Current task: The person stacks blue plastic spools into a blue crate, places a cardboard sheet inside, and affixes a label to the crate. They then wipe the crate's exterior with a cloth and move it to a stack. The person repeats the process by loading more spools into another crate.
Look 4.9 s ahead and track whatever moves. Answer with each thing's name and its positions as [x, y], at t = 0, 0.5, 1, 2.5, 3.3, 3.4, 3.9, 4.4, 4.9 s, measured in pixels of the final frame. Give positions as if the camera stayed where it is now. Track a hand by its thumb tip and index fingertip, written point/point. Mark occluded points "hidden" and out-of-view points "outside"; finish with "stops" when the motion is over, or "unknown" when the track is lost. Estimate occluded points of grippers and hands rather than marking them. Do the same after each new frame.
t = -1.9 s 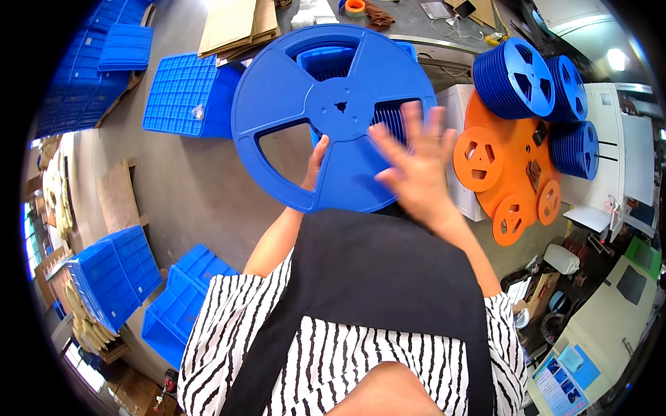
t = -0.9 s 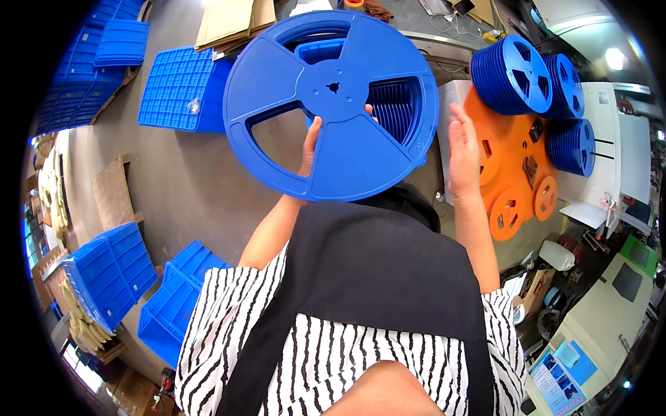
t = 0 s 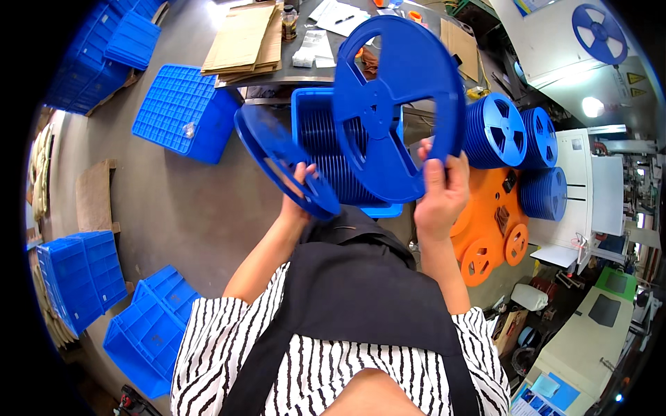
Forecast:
blue plastic spool disc: [393, 108] [321, 144] [306, 175] [295, 141] [302, 132] [302, 132] hidden hidden hidden
blue plastic spool disc: [285, 163] [318, 150] [296, 183] [286, 142] [298, 133] [298, 133] hidden hidden hidden
brown cardboard sheet: [238, 36] [238, 36] [238, 36] [238, 36] [238, 36] [238, 36] [238, 36] [238, 36] [233, 1]
left hand: [297, 166]/[298, 161] [308, 163]/[346, 156] [305, 186]/[319, 179] [304, 139]/[300, 138] [273, 169]/[272, 172] [281, 183]/[278, 185] [287, 204]/[283, 200] [275, 152]/[266, 145] [212, 74]/[201, 73]
right hand: [423, 162]/[424, 147] [326, 220]/[312, 187] [410, 150]/[404, 145] [315, 139]/[311, 124] [316, 137]/[313, 121] [314, 141]/[313, 123] [307, 159]/[302, 141] [341, 174]/[345, 168] [257, 65]/[268, 62]

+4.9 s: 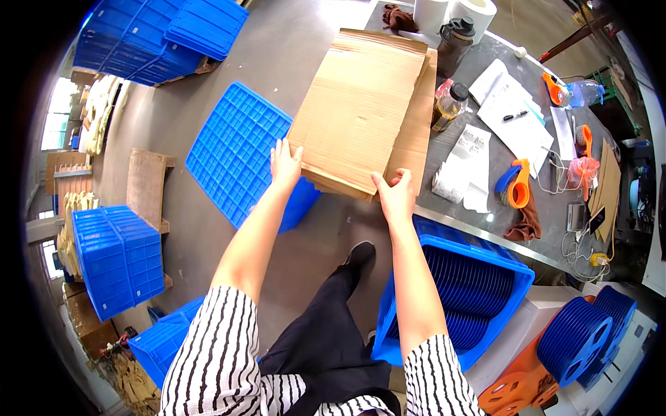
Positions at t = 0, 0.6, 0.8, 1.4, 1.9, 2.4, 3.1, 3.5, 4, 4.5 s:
brown cardboard sheet: [357, 109] [292, 134] [226, 205] [213, 232] [236, 145] [212, 184] [336, 323] outside outside outside
brown cardboard sheet: hidden [354, 113] [354, 113] [354, 113] [348, 116] [337, 124] [354, 369] [292, 392] [282, 383] [258, 374]
brown cardboard sheet: hidden hidden hidden hidden hidden [337, 133] [354, 386] [289, 404] [279, 400] [252, 385]
left hand: [300, 151]/[281, 140] [249, 200]/[260, 195] [226, 230]/[238, 227] [235, 254]/[242, 256] [262, 151]/[278, 143] [243, 169]/[272, 164] [320, 270]/[328, 267] outside outside outside
right hand: [377, 179]/[396, 175] [354, 255]/[357, 247] [323, 274]/[324, 260] [361, 194]/[372, 200] [357, 195]/[372, 193] [341, 180]/[343, 181] [302, 395]/[308, 393] [255, 393]/[257, 392] [253, 392]/[252, 389] [243, 380]/[244, 378]

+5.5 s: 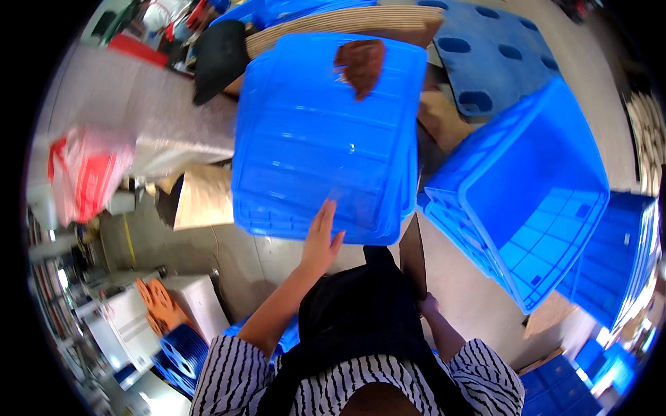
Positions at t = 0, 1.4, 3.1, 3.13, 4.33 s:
brown cardboard sheet: [413, 258] [245, 359] [268, 388] [269, 389] [287, 388]
brown cardboard sheet: [416, 258] [213, 351] [251, 335] [252, 335] [257, 325]
blue crate of spools: [260, 338] [260, 338] [260, 338] [260, 338] [280, 352]
left hand: [341, 232]/[333, 204] [256, 395]/[256, 390] [280, 395]/[276, 397] [278, 395]/[275, 397] [283, 394]/[288, 397]
right hand: [415, 300]/[422, 296] [215, 352]/[222, 351] [250, 336]/[247, 331] [250, 335]/[247, 330] [254, 327]/[255, 319]

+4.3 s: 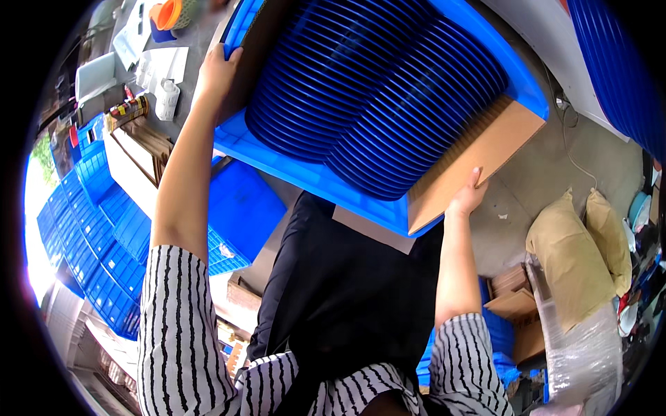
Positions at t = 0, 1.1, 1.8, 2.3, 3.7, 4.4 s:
brown cardboard sheet: [255, 52] [366, 68] [368, 56] [352, 65] [363, 58] [356, 72]
brown cardboard sheet: [470, 162] [450, 245] [433, 245] [434, 245] [434, 232] [418, 238]
blue crate of spools: [373, 99] [409, 151] [401, 152] stops
left hand: [241, 45]/[226, 48] [305, 143]/[276, 129] [334, 81]/[343, 57] [347, 85]/[347, 55] [348, 80]/[351, 56] [306, 167]/[281, 160]
right hand: [476, 168]/[481, 167] [490, 243]/[478, 228] [436, 260]/[435, 264] [434, 264]/[446, 264] [444, 226]/[439, 229] [502, 151]/[509, 139]

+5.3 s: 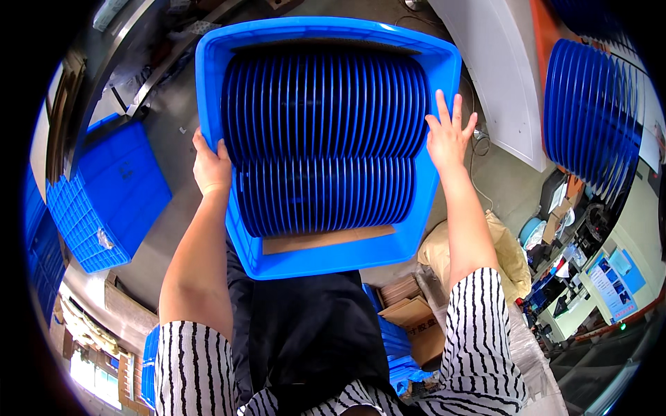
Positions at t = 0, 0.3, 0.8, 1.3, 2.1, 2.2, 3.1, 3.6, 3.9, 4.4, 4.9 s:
right hand: [434, 127]/[434, 126] [427, 119]/[431, 116] [414, 115]/[417, 111] [402, 110]/[403, 109] [383, 104]/[382, 101] [381, 107]/[376, 104] [358, 102]/[359, 102] [348, 99]/[346, 97] [338, 100]/[341, 97] [324, 100]/[327, 96] [314, 100]/[312, 98]

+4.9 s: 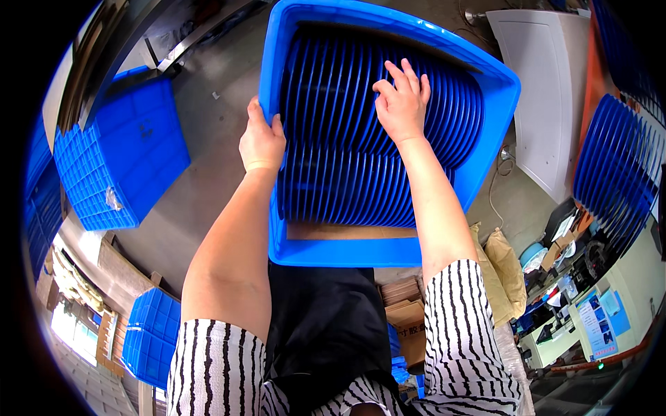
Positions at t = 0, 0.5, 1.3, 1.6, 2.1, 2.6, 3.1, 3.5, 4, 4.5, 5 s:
left hand: [275, 115]/[257, 99] [276, 115]/[259, 98] [277, 116]/[259, 98] [277, 116]/[259, 99] [278, 115]/[260, 98] [279, 117]/[261, 99] [290, 119]/[274, 100] [203, 140]/[193, 112] [144, 147]/[145, 126] unknown
right hand: [379, 94]/[378, 91] [360, 96]/[355, 93] [343, 95]/[337, 96] [327, 98]/[335, 94] [317, 98]/[320, 96] [305, 99]/[299, 97] [299, 103]/[305, 101] [290, 144]/[293, 128] unknown

